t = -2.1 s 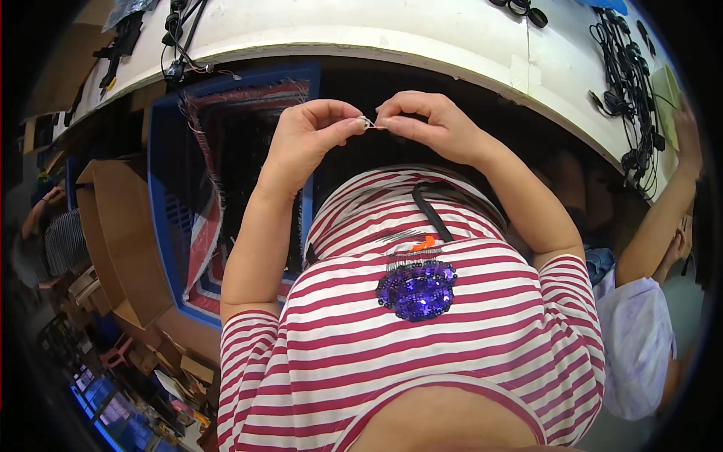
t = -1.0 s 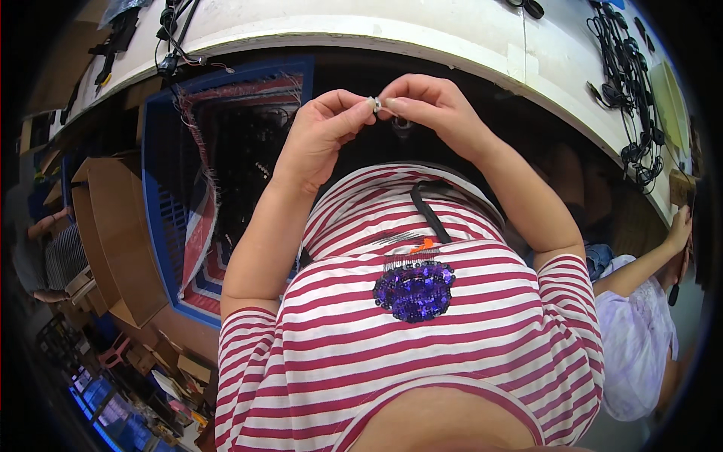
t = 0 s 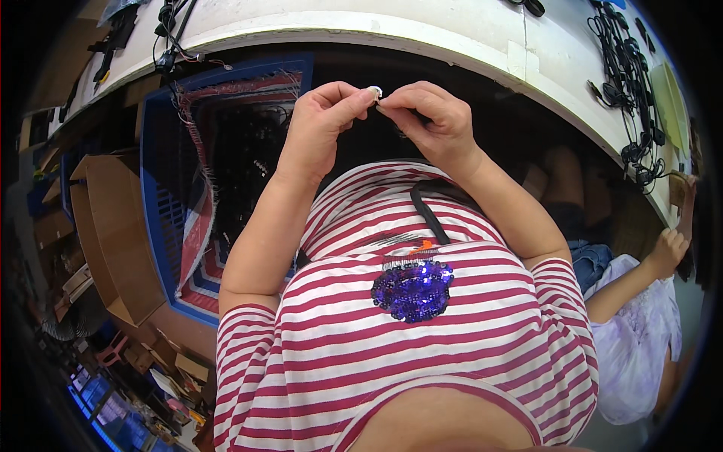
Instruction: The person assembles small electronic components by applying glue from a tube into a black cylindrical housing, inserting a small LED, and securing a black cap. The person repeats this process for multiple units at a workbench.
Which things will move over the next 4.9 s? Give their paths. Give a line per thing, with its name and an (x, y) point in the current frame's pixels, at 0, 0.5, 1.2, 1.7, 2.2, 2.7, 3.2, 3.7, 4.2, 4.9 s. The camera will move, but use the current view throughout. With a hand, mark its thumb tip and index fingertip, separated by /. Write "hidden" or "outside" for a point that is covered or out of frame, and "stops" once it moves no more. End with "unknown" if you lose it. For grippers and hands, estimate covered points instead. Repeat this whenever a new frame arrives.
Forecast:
black gooseneck LED lamp with cable: (395, 127) (394, 133) (408, 97) (345, 63) (316, 87) (365, 53) (380, 62) (382, 77) (386, 69) (374, 76)
white glue tube: hidden hidden outside outside outside (444, 2) (471, 41) (458, 52) (439, 74) (434, 93)
left hand: (369, 94)/(369, 102) (373, 105)/(373, 111) (412, 117)/(419, 81) (381, 65)/(375, 64) (369, 92)/(347, 84) (410, 61)/(405, 43) (424, 71)/(425, 61) (427, 90)/(422, 74) (430, 84)/(425, 66) (422, 86)/(418, 72)
right hand: (390, 111)/(388, 103) (383, 112)/(381, 103) (439, 76)/(441, 70) (484, 8)/outside outside (446, 4)/outside (441, 61)/(433, 62) (454, 40)/(443, 45) (447, 54)/(448, 67) (430, 70)/(439, 82)

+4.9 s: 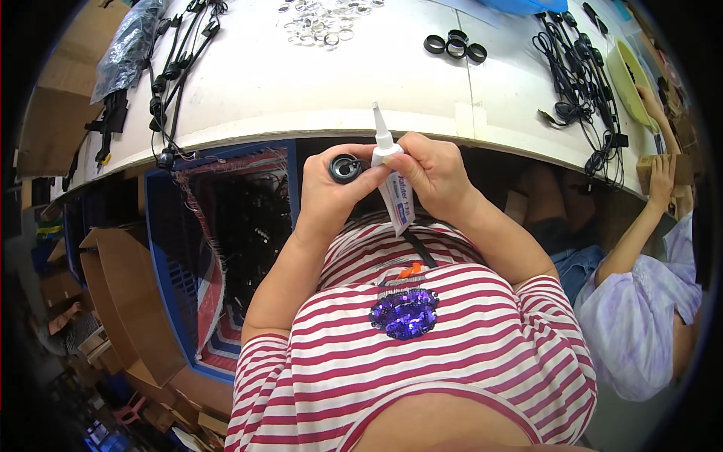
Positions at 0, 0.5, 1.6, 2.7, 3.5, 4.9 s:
black gooseneck LED lamp with cable: (345, 168) (347, 176) (349, 169) (347, 171) (331, 151) (354, 140)
white glue tube: (392, 181) (394, 192) (487, 172) (433, 205) (408, 14) (406, 6)
left hand: (384, 171)/(380, 155) (388, 179)/(384, 166) (374, 174)/(369, 166) (376, 180)/(371, 171) (353, 168)/(350, 129) (367, 168)/(359, 114)
right hand: (388, 159)/(398, 162) (387, 168)/(400, 174) (451, 130)/(468, 177) (385, 167)/(387, 197) outside/(415, 1) (365, 200)/(369, 195)

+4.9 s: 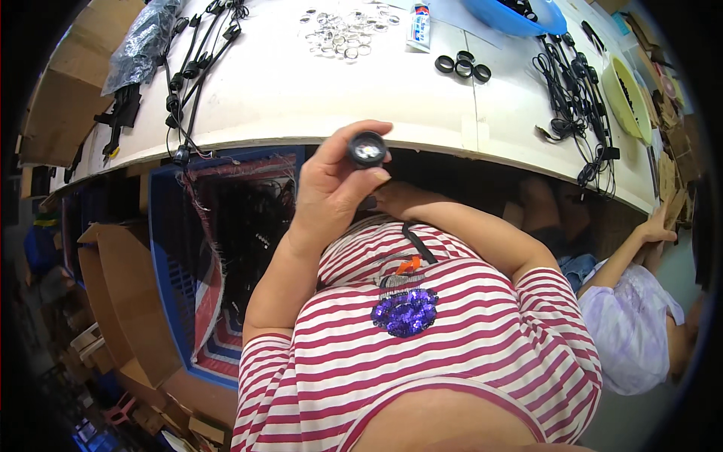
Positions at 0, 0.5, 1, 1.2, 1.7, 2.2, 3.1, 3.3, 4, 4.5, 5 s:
black gooseneck LED lamp with cable: (367, 149) (327, 131) (357, 125) (372, 132) (374, 142) (379, 141) (399, 163) (402, 162) (403, 158) (347, 115) (320, 15)
small clear lens: hidden (367, 49) (389, 83) (378, 130) (375, 137) (381, 136) hidden hidden hidden (344, 98) hidden
black ring cap: (481, 73) (481, 73) (481, 73) (481, 73) (482, 75) (482, 77) (413, 156) (419, 151) (420, 150) (345, 102) outside
left hand: (389, 172)/(382, 125) (339, 149)/(347, 113) (359, 143)/(374, 124) (377, 148)/(385, 131) (382, 158)/(386, 139) (382, 158)/(391, 140) (403, 182)/(406, 165) (405, 182)/(410, 163) (409, 175)/(406, 153) (358, 131)/(374, 123) (273, 109)/(311, 74)
right hand: (371, 207)/(374, 203) (367, 54)/(375, 46) (393, 94)/(391, 82) (393, 138)/(381, 116) (438, 101)/(428, 77) (476, 90)/(476, 68) (418, 183)/(404, 142) (420, 183)/(414, 144) (413, 174)/(421, 140) (390, 160)/(394, 135) (445, 174)/(425, 118)

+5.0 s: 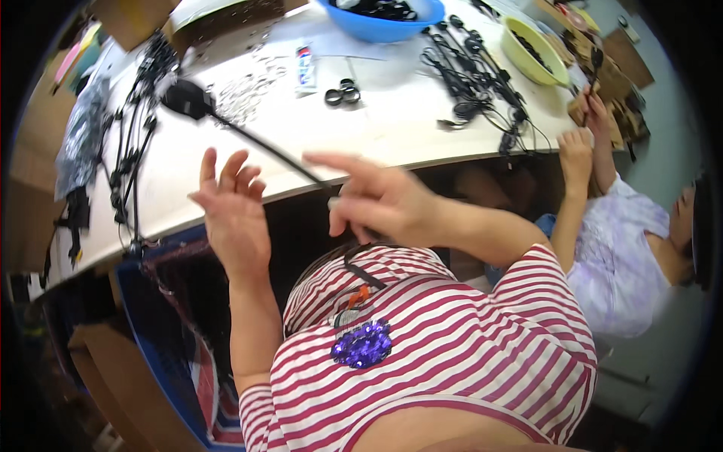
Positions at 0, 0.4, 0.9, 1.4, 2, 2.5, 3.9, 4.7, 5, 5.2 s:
black gooseneck LED lamp with cable: (198, 104) (520, 71) (471, 31) hidden hidden hidden hidden hidden hidden hidden
black gooseneck LED lamp with cable: (115, 179) (115, 179) (115, 179) (115, 179) (115, 176) (99, 195) (218, 250) (285, 258) (303, 257) (326, 254)
black ring cap: (173, 94) (382, 3) (452, 1) hidden hidden hidden hidden hidden hidden hidden
left hand: (188, 195)/(215, 151) (220, 202)/(233, 173) (210, 240)/(211, 220) (161, 266)/(151, 258) (141, 180)/(135, 181) (67, 180)/(73, 168) (175, 269)/(180, 230) (303, 259)/(295, 230) (329, 252)/(316, 230) (291, 252)/(278, 232)

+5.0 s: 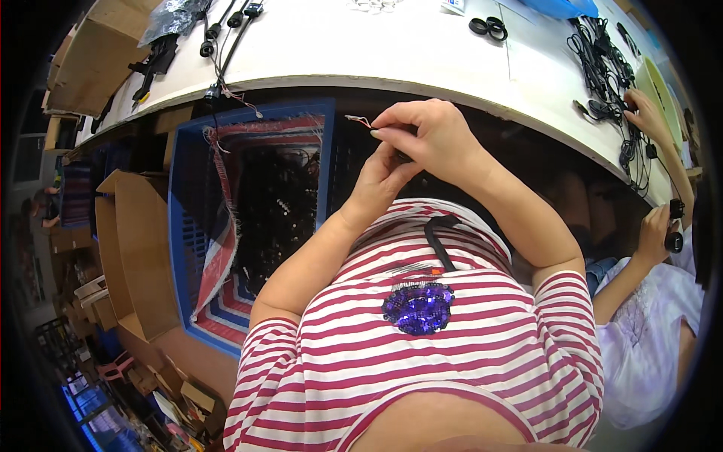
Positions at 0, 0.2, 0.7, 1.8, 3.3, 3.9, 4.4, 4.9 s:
black gooseneck LED lamp with cable: (395, 153) (422, 160) (429, 164) (421, 166) (377, 115) (404, 142) (389, 113) (379, 117)
white glue tube: (454, 5) (454, 5) (454, 5) (454, 5) (454, 5) outside (444, 60) (424, 85)
left hand: (420, 166)/(415, 139) (380, 147)/(374, 124) (378, 138)/(382, 139) (387, 155)/(387, 156) (398, 122)/(395, 118) (448, 149)/(435, 144) (417, 117)/(410, 109) (418, 127)/(415, 124)
right hand: (386, 134)/(385, 126) (402, 134)/(399, 134) (397, 143)/(403, 151) (407, 153)/(403, 153) (428, 143)/(417, 139) outside (454, 68)/(450, 59) (420, 104)/(416, 97)

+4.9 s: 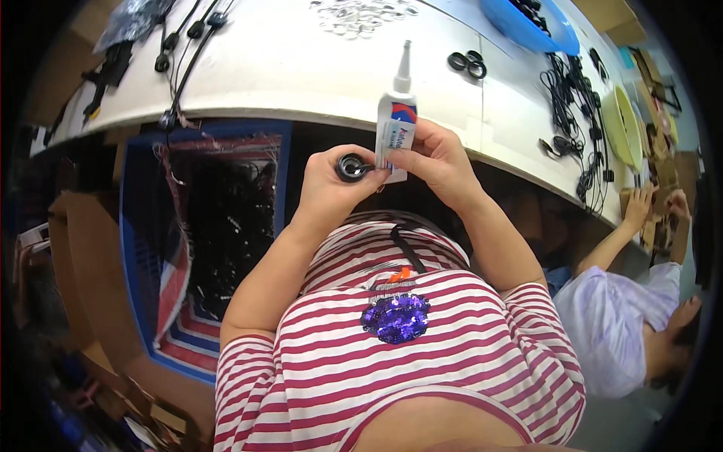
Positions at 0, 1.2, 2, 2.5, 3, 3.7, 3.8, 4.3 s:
black gooseneck LED lamp with cable: (351, 167) (369, 140) (379, 139) (362, 155) (362, 159) (352, 155) (353, 153) (351, 131)
white glue tube: (396, 127) (431, 160) (467, 166) (507, 186) (479, 204) (443, 204) (438, 203) (479, 156)
left hand: (389, 174)/(385, 169) (409, 154)/(403, 141) (408, 155)/(395, 124) (400, 163)/(384, 166) (380, 172)/(382, 161) (382, 167)/(389, 146) (380, 166)/(388, 143) (384, 151)/(379, 127)
right hand: (394, 152)/(389, 142) (406, 149)/(419, 153) (449, 128)/(443, 149) (470, 131)/(488, 179) (433, 146)/(438, 192) (407, 147)/(403, 187) (402, 147)/(403, 188) (438, 106)/(436, 143)

